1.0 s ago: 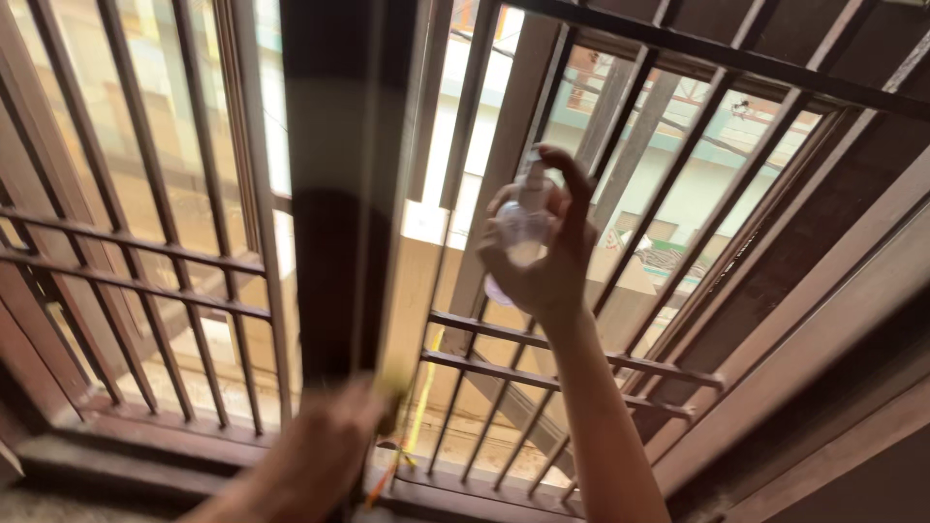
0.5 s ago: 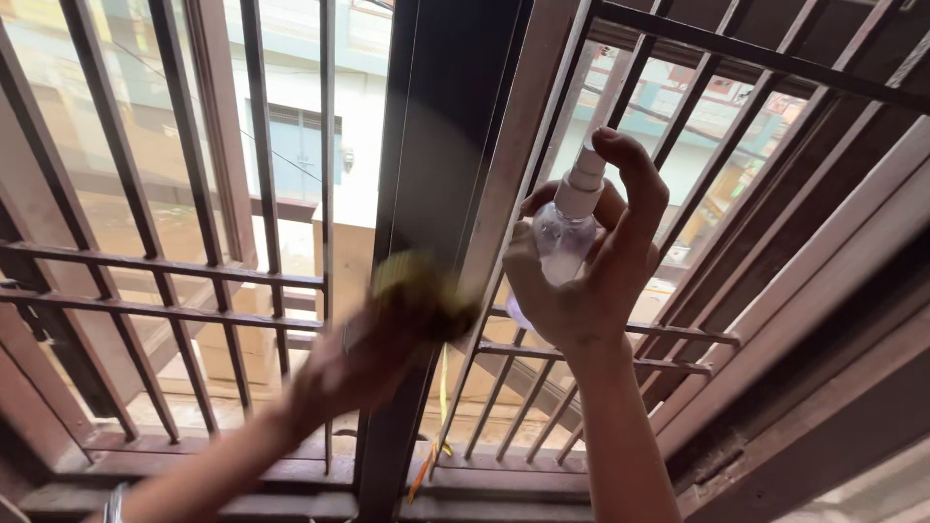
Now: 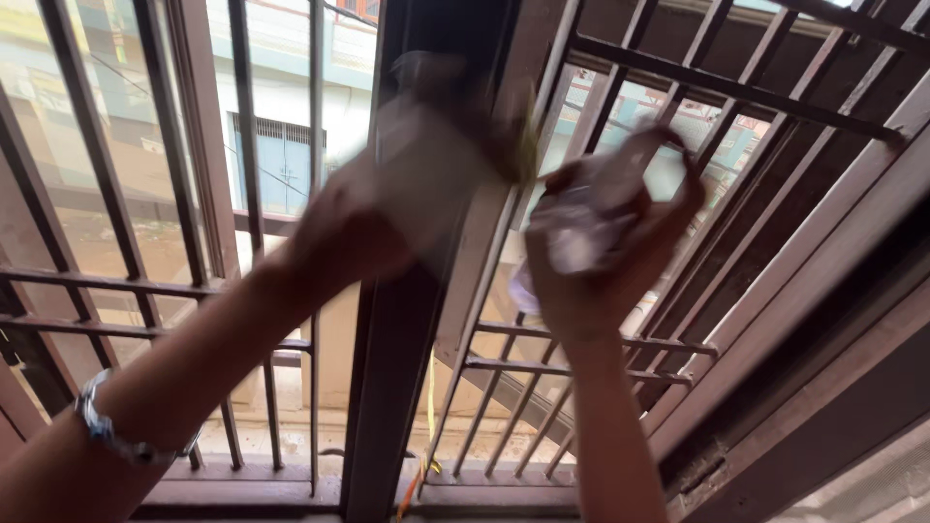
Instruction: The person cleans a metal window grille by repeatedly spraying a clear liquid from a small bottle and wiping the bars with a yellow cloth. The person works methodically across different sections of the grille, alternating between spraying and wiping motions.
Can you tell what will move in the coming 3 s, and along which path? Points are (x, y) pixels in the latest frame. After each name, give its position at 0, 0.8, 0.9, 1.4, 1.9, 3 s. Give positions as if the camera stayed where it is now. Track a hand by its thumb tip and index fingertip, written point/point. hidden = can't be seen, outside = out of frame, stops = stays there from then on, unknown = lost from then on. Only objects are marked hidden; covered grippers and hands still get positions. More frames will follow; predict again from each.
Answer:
small clear spray bottle: (581, 225) (583, 252) (569, 262) (561, 250) (536, 193) (483, 59)
yellow cloth: (497, 134) (537, 51) (491, 236) (503, 208) (422, 263) outside
left hand: (448, 187)/(458, 167) (472, 198)/(494, 144) (491, 293)/(510, 258) (503, 234)/(509, 210) (422, 297)/(431, 289) (436, 84)/(441, 27)
right hand: (534, 201)/(645, 144) (555, 240)/(641, 166) (545, 248)/(624, 175) (536, 235)/(590, 158) (512, 177)/(577, 75) (453, 60)/outside

